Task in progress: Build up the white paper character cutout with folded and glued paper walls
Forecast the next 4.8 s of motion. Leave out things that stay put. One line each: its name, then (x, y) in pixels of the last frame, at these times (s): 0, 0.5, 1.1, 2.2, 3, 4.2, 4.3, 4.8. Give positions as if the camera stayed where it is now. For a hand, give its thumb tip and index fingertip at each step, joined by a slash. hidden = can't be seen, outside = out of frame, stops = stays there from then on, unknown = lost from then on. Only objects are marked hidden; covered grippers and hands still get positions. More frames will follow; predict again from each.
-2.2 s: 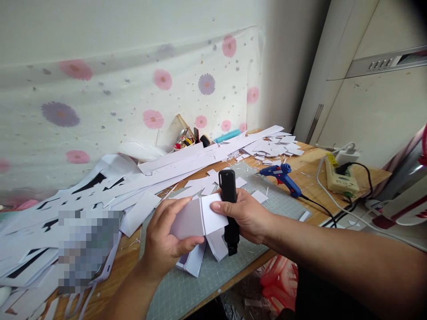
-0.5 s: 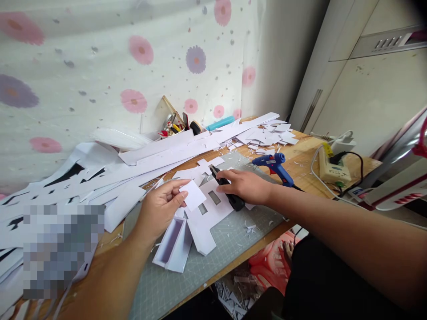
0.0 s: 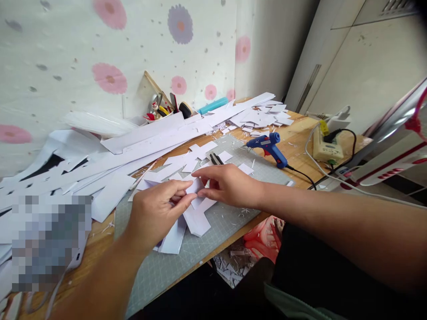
small white paper wall piece: (193, 187) (194, 203) (195, 216) (202, 213) (172, 170) (169, 172) (168, 173) (166, 171)
blue hot glue gun: (268, 145) (268, 145) (268, 145) (268, 145) (270, 133) (246, 163) (247, 164) (246, 171)
left hand: (193, 193)/(192, 184) (197, 195)/(197, 197) (196, 206)/(199, 211) (198, 208)/(207, 208) (165, 171)/(160, 169) (165, 174)/(162, 172) (164, 173)/(162, 172) (162, 172)/(159, 172)
right hand: (201, 193)/(192, 179) (205, 206)/(203, 204) (206, 224)/(206, 217) (293, 171)/(302, 167) (249, 163)/(245, 158) (229, 187)/(236, 179) (229, 187)/(236, 179) (231, 193)/(242, 185)

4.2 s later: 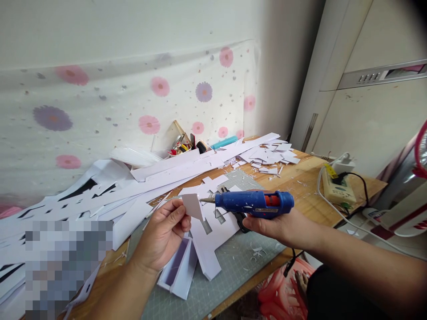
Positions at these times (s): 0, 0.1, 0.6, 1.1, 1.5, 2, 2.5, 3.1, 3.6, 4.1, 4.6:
small white paper wall piece: (191, 205) (191, 206) (189, 204) (188, 203) (191, 204) (203, 213) (209, 225) (211, 240) (210, 246) (209, 250) (218, 249)
blue hot glue gun: (258, 204) (258, 205) (258, 211) (257, 214) (261, 201) (275, 179) (284, 184) stops
left hand: (189, 208)/(185, 205) (189, 207)/(184, 205) (188, 206)/(182, 204) (185, 206)/(180, 203) (186, 204)/(179, 201) (194, 207)/(189, 207) (196, 215)/(198, 214) (207, 233)/(211, 242) (207, 235)/(214, 247) (207, 238)/(212, 249) (209, 242)/(213, 251)
right hand: (242, 225)/(249, 218) (243, 225)/(249, 218) (245, 232)/(255, 224) (246, 232)/(257, 227) (259, 212)/(264, 209) (274, 193)/(275, 189) (286, 182)/(284, 180) (219, 249)/(214, 254) (218, 253)/(215, 259) (217, 253)/(215, 260) (219, 235)/(218, 237)

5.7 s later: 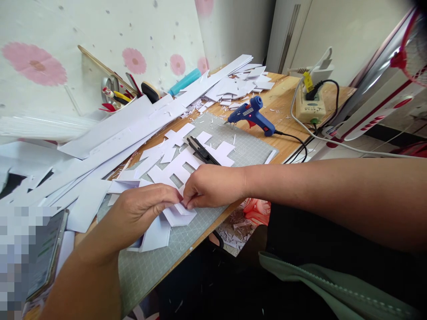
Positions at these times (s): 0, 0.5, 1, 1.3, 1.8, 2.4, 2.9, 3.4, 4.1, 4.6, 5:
thin white paper strip: (270, 157) (270, 157) (270, 157) (270, 157) (270, 157) (270, 157) (270, 157) (270, 157) (270, 157) (268, 160) (227, 165)
right hand: (190, 206)/(187, 211) (190, 195)/(184, 202) (199, 207)/(195, 216) (198, 206)/(194, 214) (196, 194)/(186, 203) (196, 201)/(186, 212) (194, 179)/(184, 188) (196, 188)/(186, 193) (238, 124)/(231, 131) (273, 155)/(264, 160) (239, 166)/(231, 168)

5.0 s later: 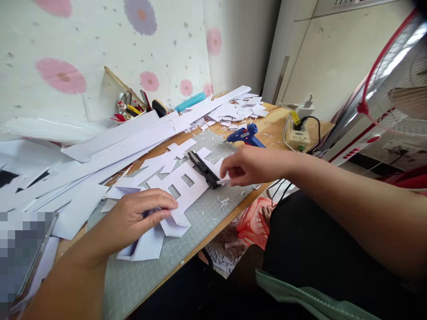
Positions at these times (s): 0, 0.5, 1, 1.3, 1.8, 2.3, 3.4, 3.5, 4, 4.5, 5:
thin white paper strip: (225, 181) (186, 207) (189, 211) (189, 212) (195, 218) (193, 209) (196, 214) (194, 212) (197, 217) (196, 210) (191, 210)
left hand: (170, 212)/(176, 211) (171, 212)/(178, 217) stops
right hand: (235, 182)/(228, 184) (195, 206)/(197, 206) (197, 211)/(200, 212) (197, 212)/(200, 212) (204, 220)/(205, 221) (202, 210)/(204, 212) (208, 212)/(207, 216) (206, 213)/(206, 214) (206, 218)/(207, 222) (207, 208)/(205, 212) (201, 214)/(201, 216)

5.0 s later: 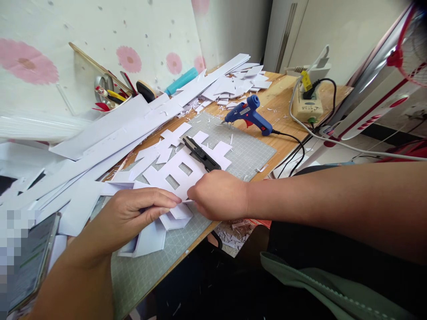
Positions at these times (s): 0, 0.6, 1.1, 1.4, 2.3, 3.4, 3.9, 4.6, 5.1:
thin white paper strip: (187, 201) (197, 213) (188, 201) (193, 208) (192, 206) (189, 204) (190, 199) (195, 199) (189, 203)
right hand: (201, 203)/(202, 204) (208, 212)/(210, 215) (200, 202)/(201, 203) (203, 212)/(206, 212) (202, 210)/(204, 210) (201, 204)/(203, 208) (204, 197)/(203, 200) (208, 196)/(207, 200) (201, 202)/(199, 204)

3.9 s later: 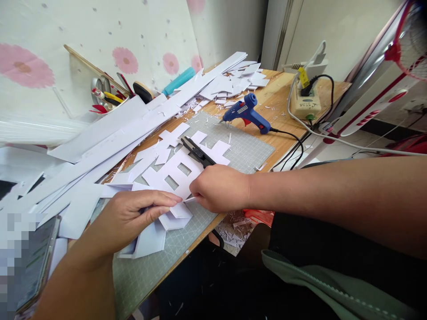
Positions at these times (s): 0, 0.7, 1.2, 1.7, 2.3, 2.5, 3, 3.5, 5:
small white paper wall piece: (179, 211) (180, 211) (179, 212) (180, 212) (175, 209) (171, 208) (171, 209) (164, 209) (169, 217)
thin white paper strip: (189, 199) (194, 200) (188, 203) (206, 208) (190, 201) (192, 205) (189, 200) (187, 202) (187, 196)
left hand: (171, 207)/(176, 208) (171, 207)/(177, 209) (170, 207)/(175, 210) (171, 206)/(179, 207) (162, 204)/(171, 198) (154, 200)/(165, 195) (158, 197)/(164, 193) (151, 192)/(160, 189) (170, 206)/(174, 204)
right hand: (203, 198)/(202, 200) (207, 196)/(207, 200) (200, 202)/(199, 204) (215, 201)/(213, 207) (201, 196)/(200, 199) (201, 198)/(201, 202) (202, 196)/(203, 201) (195, 197)/(201, 202) (192, 189)/(191, 200)

